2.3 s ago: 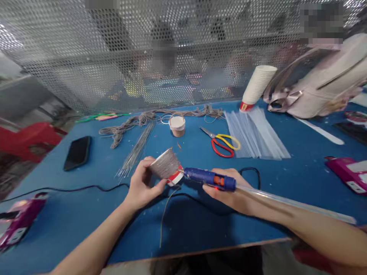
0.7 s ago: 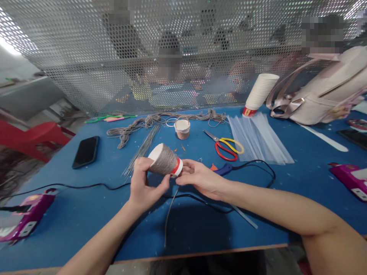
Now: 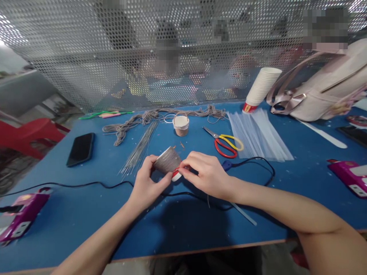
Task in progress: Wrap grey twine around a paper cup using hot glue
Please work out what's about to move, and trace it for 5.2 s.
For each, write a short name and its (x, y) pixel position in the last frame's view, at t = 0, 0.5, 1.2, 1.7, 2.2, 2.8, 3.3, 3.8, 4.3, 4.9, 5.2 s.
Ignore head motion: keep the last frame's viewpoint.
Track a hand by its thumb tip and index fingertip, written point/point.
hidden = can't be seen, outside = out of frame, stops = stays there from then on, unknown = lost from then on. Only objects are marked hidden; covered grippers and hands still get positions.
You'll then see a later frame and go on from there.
paper cup wrapped in grey twine: (169, 163) (171, 163) (169, 165) (169, 167) (168, 167) (168, 167) (168, 169) (174, 161) (172, 161) (159, 155) (160, 155)
blue hot glue gun: (226, 165) (226, 165) (226, 165) (226, 165) (226, 165) (226, 165) (226, 165) (226, 165) (226, 165) (226, 165) (205, 173)
left hand: (170, 172)/(164, 165) (172, 173)/(167, 165) (172, 173)/(164, 167) (170, 174)/(163, 168) (169, 174)/(161, 167) (168, 175)/(158, 167) (154, 173)/(154, 172) (161, 166)/(167, 154) (173, 174)/(167, 161) (162, 165)/(149, 161) (163, 165)/(150, 160)
right hand: (181, 168)/(182, 172) (181, 167)/(183, 171) (180, 170)/(184, 175) (180, 171)/(184, 174) (181, 169)/(184, 173) (181, 168)/(183, 170) (176, 191)/(172, 151) (178, 176)/(173, 147) (179, 175)/(172, 151) (189, 214)/(181, 199) (222, 173)/(207, 169)

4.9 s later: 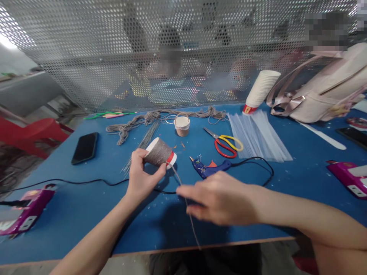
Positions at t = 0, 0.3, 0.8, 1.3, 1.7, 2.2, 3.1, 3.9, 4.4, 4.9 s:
paper cup wrapped in grey twine: (161, 154) (161, 154) (166, 157) (168, 157) stops
blue hot glue gun: (208, 170) (205, 172) (209, 170) (201, 178) (199, 183) (202, 179) (204, 175) (205, 177) (202, 184) (206, 177)
left hand: (163, 164)/(150, 159) (164, 163)/(152, 159) (168, 164)/(159, 161) (170, 167)/(160, 163) (170, 167)/(160, 165) (168, 167)/(162, 164) (166, 166)/(160, 167) stops
right hand: (188, 210)/(181, 196) (222, 173)/(207, 168) (206, 176)/(209, 178) (198, 184)/(205, 188) (198, 185)/(206, 189) (200, 184)/(206, 187) (200, 182)/(211, 186) (200, 183)/(212, 188) (199, 190)/(211, 193) (201, 185)/(215, 188)

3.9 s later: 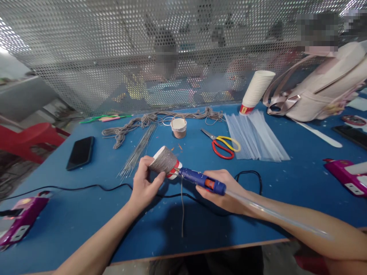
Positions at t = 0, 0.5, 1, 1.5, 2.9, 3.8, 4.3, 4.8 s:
blue hot glue gun: (202, 180) (199, 188) (204, 180) (206, 174) (224, 165) stops
left hand: (163, 170)/(156, 171) (164, 171)/(159, 171) (162, 171)/(157, 172) (161, 172)/(154, 172) (160, 172)/(152, 168) (172, 177)/(164, 171) (170, 177)/(160, 173) (169, 177)/(160, 174)
right hand: (198, 187)/(210, 191) (197, 193)/(208, 196) (199, 188)/(212, 191) (201, 184)/(212, 188) (170, 182)/(170, 170) (179, 167)/(180, 172) (179, 172)/(181, 175) (179, 173)/(182, 175)

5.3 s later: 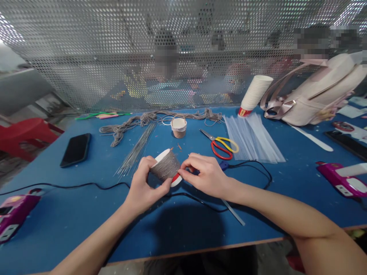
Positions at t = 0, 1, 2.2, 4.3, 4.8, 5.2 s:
paper cup wrapped in grey twine: (167, 167) (167, 167) (175, 152) hidden hidden (190, 153)
left hand: (168, 176)/(160, 174) (166, 177)/(158, 173) (142, 173)/(148, 161) unknown
right hand: (180, 170)/(182, 173) (179, 168)/(182, 170) (179, 169)/(181, 148) unknown

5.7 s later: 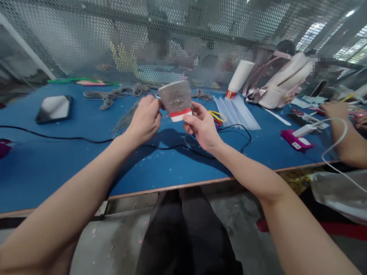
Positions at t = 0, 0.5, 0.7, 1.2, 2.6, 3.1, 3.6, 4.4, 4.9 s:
paper cup wrapped in grey twine: (177, 100) (170, 110) (171, 116) (175, 110) (172, 121) (171, 122) stops
blue hot glue gun: (204, 130) (204, 130) (204, 130) (204, 130) (205, 132) (200, 141) (196, 140) (195, 144) (198, 142)
left hand: (156, 113)/(163, 113) (147, 99)/(151, 93) (161, 101)/(160, 97) (177, 115)/(169, 106) (174, 126)/(171, 116) (170, 129)/(169, 120) stops
right hand: (182, 115)/(187, 106) (172, 125)/(179, 110) (177, 125)/(181, 112) (180, 128)/(183, 111) (199, 133)/(198, 133) (196, 142)/(199, 139) (194, 141)/(197, 141) (195, 145)/(197, 143) (195, 142)/(200, 143)

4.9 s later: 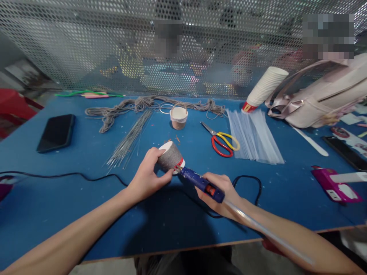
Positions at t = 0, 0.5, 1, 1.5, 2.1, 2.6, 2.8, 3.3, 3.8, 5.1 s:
paper cup wrapped in grey twine: (170, 157) (170, 158) (170, 158) (170, 159) (170, 160) (169, 161) (170, 161) (173, 159) (171, 158) (147, 114)
blue hot glue gun: (202, 184) (206, 178) (206, 180) (210, 177) (212, 175) (212, 177) (213, 172) (204, 184) (205, 186) (196, 162)
left hand: (170, 167)/(168, 157) (170, 168)/(167, 157) (169, 169)/(165, 160) (168, 171)/(165, 162) (168, 171)/(163, 163) (167, 172)/(163, 163) (167, 172)/(161, 162) (171, 171)/(166, 162) (171, 170)/(166, 161) (153, 124)/(142, 114)
right hand: (198, 190)/(203, 193) (200, 186)/(208, 191) (201, 186)/(211, 193) (202, 184)/(214, 191) (204, 183)/(216, 188) (204, 184)/(216, 189) (204, 181)/(219, 188) (198, 190)/(211, 196) (201, 191)/(213, 198) (209, 161)/(197, 157)

